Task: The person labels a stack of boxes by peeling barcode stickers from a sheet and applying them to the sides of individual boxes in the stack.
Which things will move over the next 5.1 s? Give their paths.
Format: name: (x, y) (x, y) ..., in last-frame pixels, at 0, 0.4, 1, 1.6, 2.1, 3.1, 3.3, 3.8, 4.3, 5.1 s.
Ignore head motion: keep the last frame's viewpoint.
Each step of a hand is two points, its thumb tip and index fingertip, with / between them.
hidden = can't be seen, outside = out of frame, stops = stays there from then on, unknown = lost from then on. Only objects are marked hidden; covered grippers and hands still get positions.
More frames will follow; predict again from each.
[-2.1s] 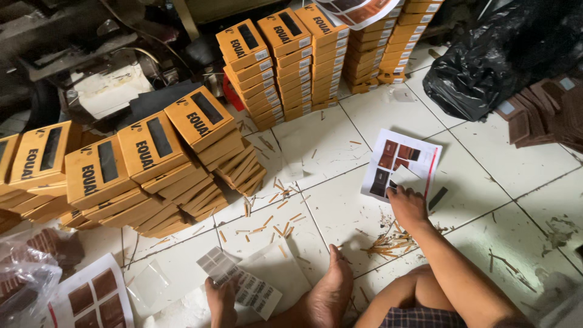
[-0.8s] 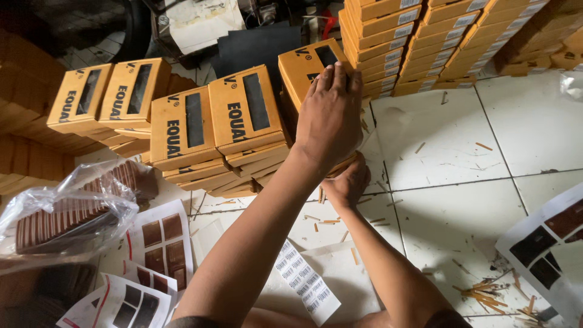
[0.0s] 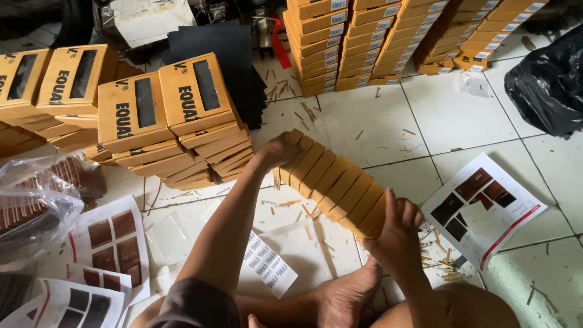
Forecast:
stack of orange boxes: (332, 185) (336, 182) (345, 172) (344, 185) (344, 192) (338, 190) stops
barcode sticker sheet: (260, 257) (260, 257) (260, 257) (260, 257) (260, 257) (260, 257) (236, 261) outside outside outside
left hand: (304, 152)/(297, 154) (298, 171)/(284, 149) (328, 136)/(302, 132) (307, 142)/(304, 141) (302, 143)/(300, 140) (279, 300)/(276, 286) (265, 317)/(266, 305) (272, 324)/(280, 313) (238, 309)/(211, 277) (195, 310)/outside
right hand: (368, 246)/(392, 194) (361, 236)/(408, 197) (375, 174)/(390, 184) (355, 251)/(381, 218) (362, 264)/(387, 230) (288, 288)/(298, 260) (288, 285)/(291, 269) outside/(318, 313) outside outside/(366, 327)

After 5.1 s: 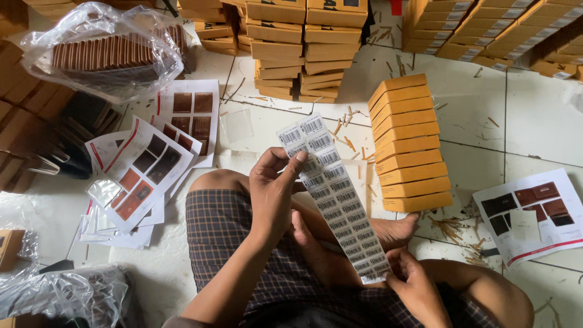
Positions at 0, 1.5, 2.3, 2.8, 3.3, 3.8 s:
barcode sticker sheet: (335, 200) (426, 272) (449, 180) (580, 136) (560, 156) (496, 139)
white barcode sticker: hidden (402, 226) (449, 199) (459, 168) (483, 186) (450, 199)
left hand: (303, 159)/(292, 172) (386, 221)/(384, 200) (376, 182)/(388, 181) (415, 196)/(409, 195) (407, 206)/(404, 187) (356, 179)/(356, 176)
right hand: (385, 279)/(386, 266) (402, 233)/(398, 222) (457, 216)/(440, 214) (434, 210)/(478, 155) (484, 204)/(483, 202) (449, 205)/(449, 212)

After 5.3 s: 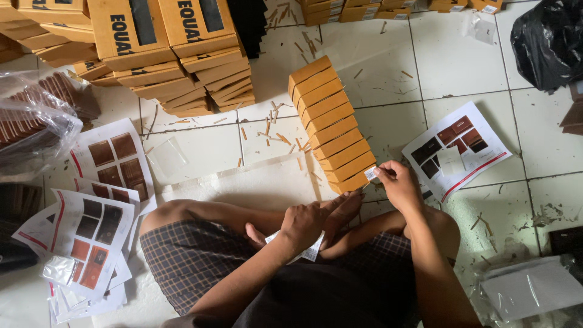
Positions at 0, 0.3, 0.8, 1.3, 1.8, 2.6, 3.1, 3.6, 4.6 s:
barcode sticker sheet: (305, 248) (306, 247) (308, 217) (314, 202) (309, 180) (292, 176) (270, 197) (262, 198) (281, 199)
white barcode sticker: hidden hidden hidden hidden hidden (348, 179) (367, 162) (366, 163) hidden
left hand: (318, 223)/(345, 200) (318, 224)/(343, 202) (306, 182)/(303, 174) (306, 208)/(298, 175) (308, 216)/(315, 195) (283, 213)/(283, 184) (254, 225)/(260, 185) (248, 217)/(255, 188) (279, 206)/(270, 173)
right hand: (377, 175)/(379, 177) (374, 175)/(392, 170) (325, 209)/(334, 187) (324, 197)/(319, 192) (318, 205)/(317, 205) (356, 192)/(358, 187) (373, 167)/(374, 170) (373, 166)/(373, 173) (355, 145)/(375, 122)

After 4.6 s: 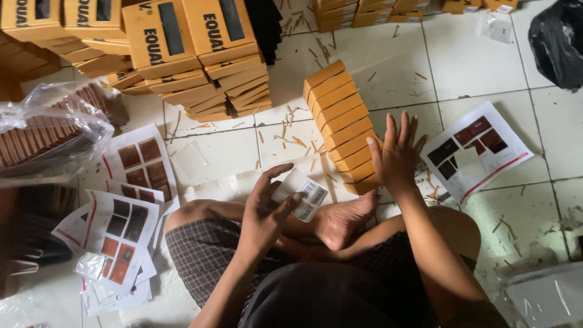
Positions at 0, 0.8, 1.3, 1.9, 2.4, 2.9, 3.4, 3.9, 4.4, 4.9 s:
barcode sticker sheet: (302, 194) (314, 192) (297, 185) (294, 184) (294, 187) (300, 183) (308, 180) (304, 179) (296, 182) (295, 183)
left hand: (300, 201)/(291, 170) (319, 186)/(310, 196) (290, 174)/(289, 189) (292, 185)/(290, 200) (291, 179)/(289, 195) (295, 175)/(299, 180) (308, 181)/(303, 160) (288, 174)/(288, 160) (296, 194)/(301, 186) (291, 192)/(296, 183)
right hand: (372, 144)/(392, 122) (327, 196)/(325, 192) (379, 155)/(379, 153) (383, 150)/(382, 148) (377, 150)/(398, 129) (309, 194)/(306, 184) (315, 192)/(315, 191) (343, 179)/(343, 183) (377, 139)/(375, 137) (374, 139)/(372, 137)

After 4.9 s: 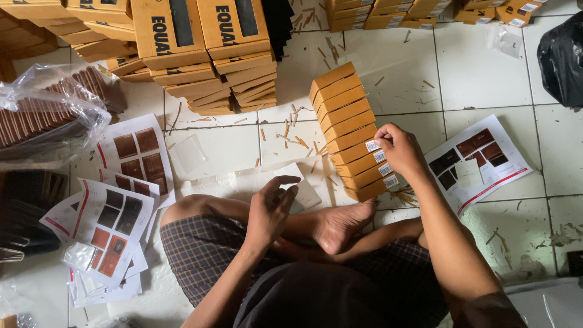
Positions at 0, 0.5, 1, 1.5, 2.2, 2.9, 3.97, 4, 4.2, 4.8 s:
left hand: (294, 195)/(299, 186) (295, 192)/(301, 184) (292, 192)/(298, 184) (310, 179)/(304, 153) (303, 176)/(307, 165) (292, 196)/(297, 185) (295, 178)/(297, 169) (295, 176)/(296, 167) (294, 171)/(294, 161) (276, 172)/(274, 162)
right hand: (379, 145)/(377, 143) (378, 148)/(379, 146) (376, 136)/(395, 129) (320, 195)/(319, 182) (328, 195)/(324, 199) (377, 132)/(375, 131) (331, 167)/(333, 157) (318, 182)/(318, 171) (303, 196)/(300, 185) (340, 159)/(339, 162)

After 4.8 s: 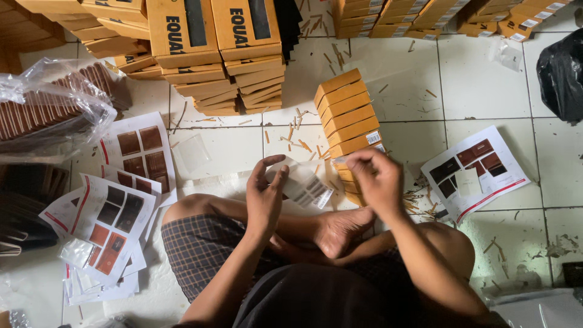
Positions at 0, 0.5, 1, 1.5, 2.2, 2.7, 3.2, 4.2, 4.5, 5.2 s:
barcode sticker sheet: (303, 185) (295, 190) (296, 189) (296, 190) (297, 180) (294, 182) (285, 190) (292, 186) (291, 177) (284, 175)
white barcode sticker: (341, 161) (372, 122) (369, 124) (367, 124) (365, 122) (365, 122) (365, 122) (365, 122) (365, 122) hidden
white barcode sticker: hidden hidden hidden hidden (308, 178) (354, 124) (365, 111) (357, 111) (357, 111) hidden
left hand: (283, 173)/(281, 163) (276, 189)/(277, 181) (280, 187)/(280, 179) (282, 181)/(285, 173) (296, 172)/(294, 153) (275, 174)/(274, 161) (271, 184)/(271, 174) (281, 169)/(281, 160) (282, 166)/(279, 156) (264, 171)/(269, 164)
right hand: (348, 163)/(347, 165) (379, 123)/(377, 122) (377, 126)/(375, 124) (370, 123)/(396, 112) (312, 187)/(307, 178) (362, 127)/(363, 127) (372, 111)/(371, 107) (313, 169)/(315, 156) (298, 188)/(295, 178) (364, 118)/(362, 116)

